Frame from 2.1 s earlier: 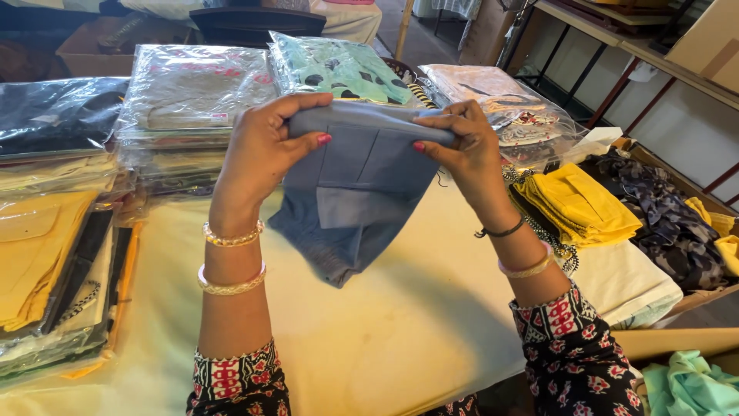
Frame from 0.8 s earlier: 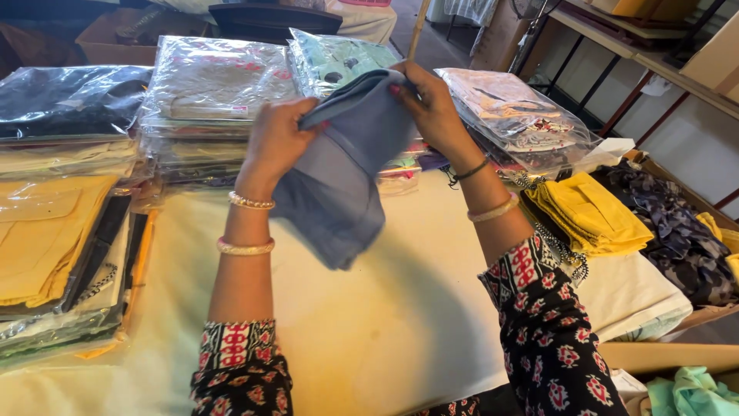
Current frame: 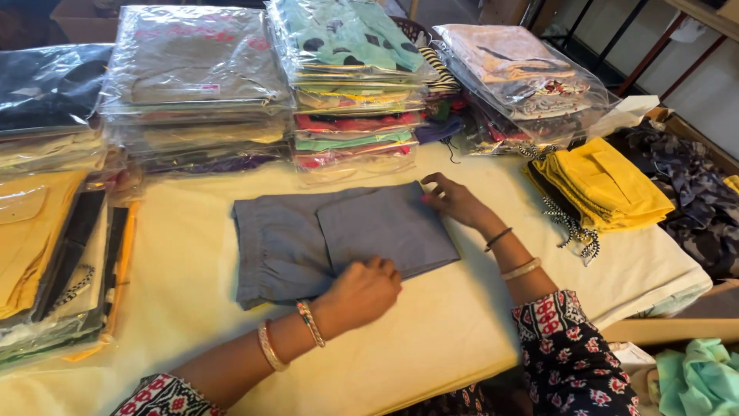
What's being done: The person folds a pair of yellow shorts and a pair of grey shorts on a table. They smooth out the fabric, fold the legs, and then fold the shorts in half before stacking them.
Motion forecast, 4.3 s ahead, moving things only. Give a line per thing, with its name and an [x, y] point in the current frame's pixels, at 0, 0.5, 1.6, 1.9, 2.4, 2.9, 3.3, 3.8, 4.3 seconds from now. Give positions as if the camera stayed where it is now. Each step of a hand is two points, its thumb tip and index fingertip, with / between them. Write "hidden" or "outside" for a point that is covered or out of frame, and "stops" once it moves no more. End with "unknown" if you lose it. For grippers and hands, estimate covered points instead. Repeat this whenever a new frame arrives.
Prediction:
grey-blue cargo shorts: [344, 237] [345, 245] [350, 246] [351, 249] [352, 251] [345, 249] [347, 252] stops
left hand: [387, 288]/[386, 277] [341, 239]/[325, 197] [340, 231]/[345, 202] [352, 229]/[354, 194] [347, 280]/[337, 230] [294, 265]/[268, 226] [382, 243]/[367, 206] [351, 229]/[331, 186] [368, 226]/[381, 206]
right hand: [429, 199]/[426, 188] [436, 211]/[425, 199] [428, 206]/[427, 188] [390, 229]/[387, 194] [412, 212]/[420, 186] [392, 232]/[390, 203] [395, 233]/[391, 203] [422, 211]/[429, 185] [429, 198]/[431, 179]

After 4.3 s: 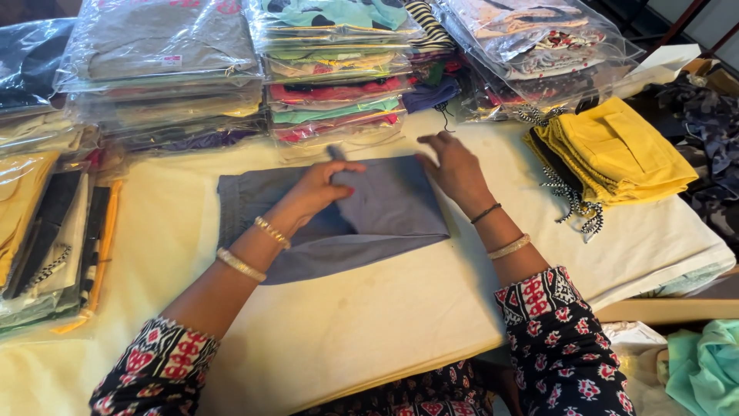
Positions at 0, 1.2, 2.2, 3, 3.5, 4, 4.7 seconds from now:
grey-blue cargo shorts: [335, 220] [335, 216] [345, 222] [345, 219] [357, 221] [353, 221] [350, 218]
left hand: [351, 196]/[365, 174] [329, 233]/[324, 194] [336, 175]/[366, 186] [398, 183]/[394, 129] [476, 162]/[477, 96] [424, 175]/[429, 117] [374, 201]/[377, 158]
right hand: [416, 164]/[419, 144] [388, 177]/[376, 154] [397, 176]/[381, 149] [449, 143]/[444, 151] [406, 230]/[406, 201] [406, 205]/[409, 175] [429, 253]/[442, 219]

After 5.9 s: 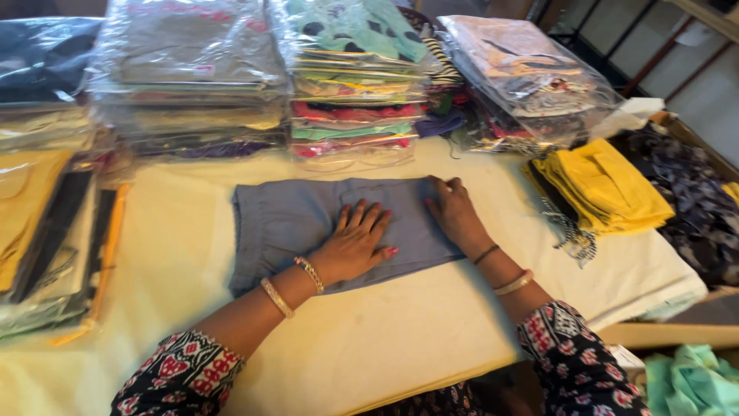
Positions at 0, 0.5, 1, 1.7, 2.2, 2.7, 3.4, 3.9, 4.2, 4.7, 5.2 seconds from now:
grey-blue cargo shorts: [346, 235] [342, 232] [340, 233] [348, 228] [294, 241] [288, 242] [287, 246] [289, 245] [290, 246] [285, 252] [279, 246]
left hand: [391, 252]/[387, 214] [263, 234]/[241, 200] [250, 232]/[256, 216] [363, 256]/[352, 213] [241, 177]/[255, 164] [241, 237]/[252, 198] [315, 239]/[299, 200] [315, 239]/[298, 199] [316, 238]/[297, 198] [265, 205]/[258, 183] [255, 218]/[246, 184]
right hand: [429, 202]/[429, 178] [428, 201]/[422, 186] [425, 202]/[423, 188] [431, 188]/[426, 164] [274, 213]/[252, 186] [321, 195]/[309, 187] [330, 209]/[328, 193] [334, 207]/[330, 197] [331, 204]/[340, 195] [298, 239]/[288, 217] [299, 229]/[310, 186]

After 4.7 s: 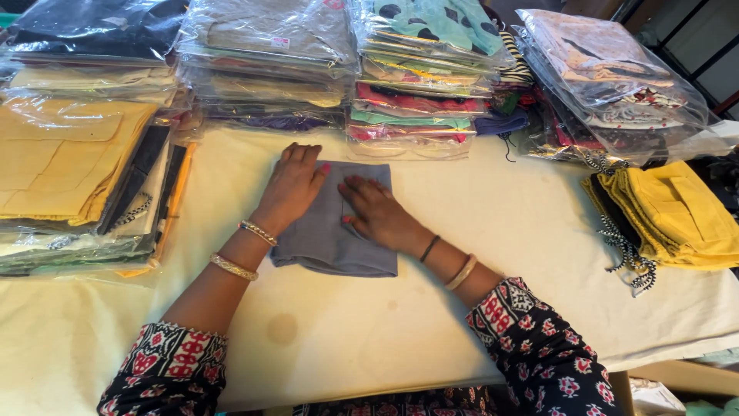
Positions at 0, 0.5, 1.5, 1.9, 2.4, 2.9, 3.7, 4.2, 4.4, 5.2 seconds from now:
grey-blue cargo shorts: [335, 222] [329, 216] [333, 217] [379, 209] [406, 215] [404, 219] [408, 216] [513, 233] [620, 218] [700, 186]
left hand: [323, 174]/[319, 152] [311, 186]/[307, 153] [310, 182]/[292, 146] [322, 186]/[308, 153] [406, 194]/[399, 161] [380, 211]/[365, 168] [357, 235]/[344, 187] [448, 236]/[439, 188] [537, 225]/[518, 155] [674, 214]/[661, 166]
right hand: [349, 211]/[343, 189] [352, 202]/[367, 162] [372, 189]/[381, 159] [405, 178]/[397, 144] [393, 182]/[398, 158] [397, 182]/[408, 155] [431, 206]/[443, 166] [533, 231]/[539, 184] [625, 219]/[632, 174] [708, 192]/[700, 167]

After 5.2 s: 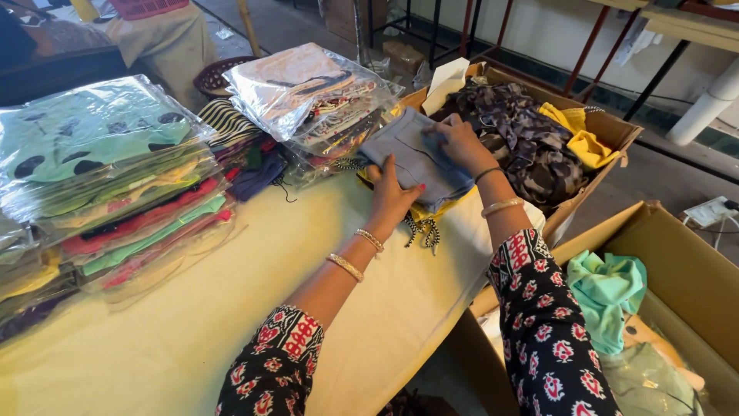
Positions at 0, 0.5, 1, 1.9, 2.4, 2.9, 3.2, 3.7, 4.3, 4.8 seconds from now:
yellow drawstring shorts: [581, 139] [581, 139] [581, 139] [581, 139] [581, 139] [565, 124] [568, 128] [616, 97] [468, 158] outside
left hand: [422, 186]/[390, 154] [420, 181]/[398, 155] [402, 176]/[374, 151] [377, 167]/[356, 156] [381, 181]/[370, 158] [349, 229]/[346, 209] [299, 275]/[303, 255] [295, 284]/[301, 254] [278, 324]/[274, 259] [87, 366]/[96, 354]
right hand: [444, 146]/[426, 131] [399, 147]/[399, 134] [401, 150]/[389, 138] [387, 154]/[379, 138] [387, 149]/[394, 140] [547, 140]/[552, 138] [557, 160]/[565, 153] [634, 96]/[650, 73] [559, 32]/[582, 37] [152, 195]/[100, 170]

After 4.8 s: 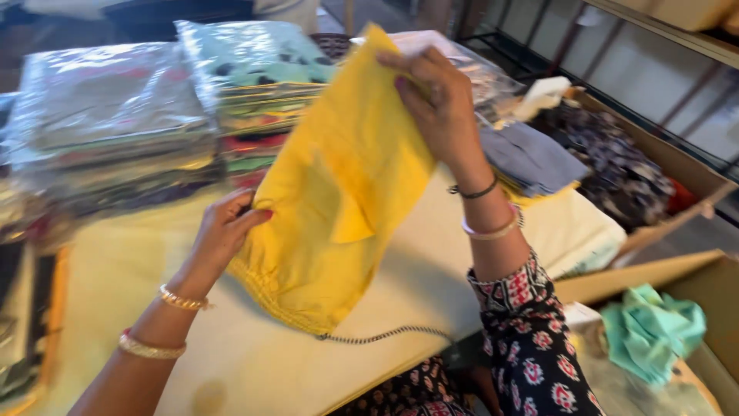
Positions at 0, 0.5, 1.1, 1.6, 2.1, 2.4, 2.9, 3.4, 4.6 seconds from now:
yellow drawstring shorts: [335, 191] [288, 242] [279, 235] [277, 237] [270, 227] [280, 221] [280, 218] [273, 226] [270, 222]
left hand: [270, 213]/[271, 209] [260, 255]/[259, 245] [219, 225]/[213, 219] [194, 264]/[189, 252] [142, 219]/[130, 201] [289, 270]/[282, 230] [295, 275]/[298, 244] [238, 231]/[236, 221] [236, 241]/[241, 228]
right hand: [399, 87]/[382, 58] [328, 206]/[318, 184] [346, 193]/[345, 168] [358, 198]/[342, 186] [378, 165]/[385, 164] [382, 180]/[382, 174] [387, 173]/[384, 164] [362, 156]/[364, 149] [381, 174]/[378, 169]

